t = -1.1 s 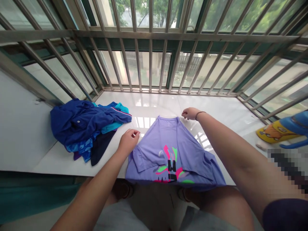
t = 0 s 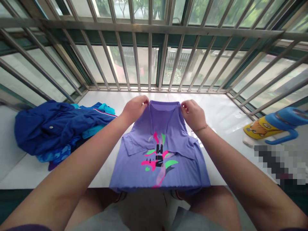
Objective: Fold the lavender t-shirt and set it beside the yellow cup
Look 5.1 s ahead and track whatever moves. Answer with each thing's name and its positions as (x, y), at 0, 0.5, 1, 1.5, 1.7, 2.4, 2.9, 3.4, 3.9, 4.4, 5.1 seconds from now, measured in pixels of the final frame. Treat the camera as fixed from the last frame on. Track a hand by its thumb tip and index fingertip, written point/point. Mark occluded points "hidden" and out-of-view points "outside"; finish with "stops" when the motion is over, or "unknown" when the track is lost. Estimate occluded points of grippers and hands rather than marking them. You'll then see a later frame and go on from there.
lavender t-shirt: (161, 149) (160, 161) (160, 161) (157, 155) (156, 160) (157, 170) (159, 164) (167, 183) (157, 158) (156, 152) (155, 161)
left hand: (146, 107)/(148, 107) (132, 169)/(138, 168) (135, 137)/(133, 134) (132, 115)/(131, 115) (126, 120)/(127, 119) (122, 147)/(125, 144) (134, 142)/(129, 139) (96, 167)/(103, 161) (125, 131)/(125, 129) (123, 186)/(128, 166) (102, 187)/(107, 186)
right hand: (181, 108)/(180, 108) (190, 174)/(185, 170) (185, 138)/(185, 136) (190, 121)/(189, 120) (200, 128)/(197, 127) (197, 159)/(197, 155) (194, 143)/(192, 144) (250, 180)/(238, 171) (195, 133)/(193, 131) (188, 183)/(184, 164) (204, 183)/(197, 180)

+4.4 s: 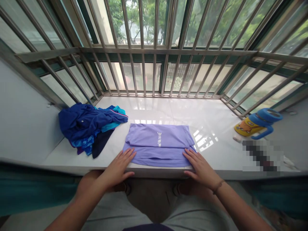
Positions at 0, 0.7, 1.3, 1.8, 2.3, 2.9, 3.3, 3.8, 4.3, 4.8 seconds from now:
lavender t-shirt: (159, 145) (158, 151) (158, 147) (159, 147) (176, 147) (160, 149) stops
left hand: (133, 169)/(137, 154) (119, 165)/(122, 166) (126, 141)/(127, 137) (131, 157)/(134, 151) (139, 169)/(143, 159) (144, 144)/(148, 142) (140, 140)/(143, 140) (142, 157)/(141, 159) (144, 153)/(144, 156) (145, 150)/(144, 146)
right hand: (185, 170)/(182, 154) (197, 166)/(192, 165) (196, 143)/(198, 141) (188, 150)/(194, 152) (204, 140)/(205, 141) (150, 160)/(146, 159) (152, 159)/(147, 156) (147, 155)/(150, 155) (146, 157)/(146, 160) (143, 168)/(141, 171)

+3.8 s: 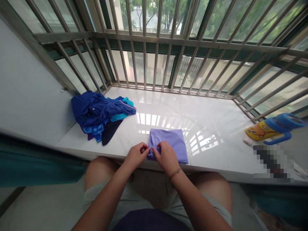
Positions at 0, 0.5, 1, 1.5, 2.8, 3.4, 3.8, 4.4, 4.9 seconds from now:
lavender t-shirt: (168, 145) (167, 145) (168, 145) (170, 146) hidden (231, 128) stops
dark blue shirt: (97, 108) (97, 108) (97, 108) (97, 108) (97, 108) (97, 108) (97, 108) (97, 110) (137, 133)
left hand: (149, 149)/(148, 151) (152, 146)/(151, 148) (152, 142)/(152, 139) (163, 139)/(166, 135) (146, 136)/(144, 129) (146, 136)/(143, 129) (144, 136)/(144, 132) (112, 118)/(114, 119) (172, 165)/(181, 157)
right hand: (154, 148)/(157, 148) (154, 150)/(153, 152) (149, 160)/(148, 162) (151, 170)/(152, 173) unknown

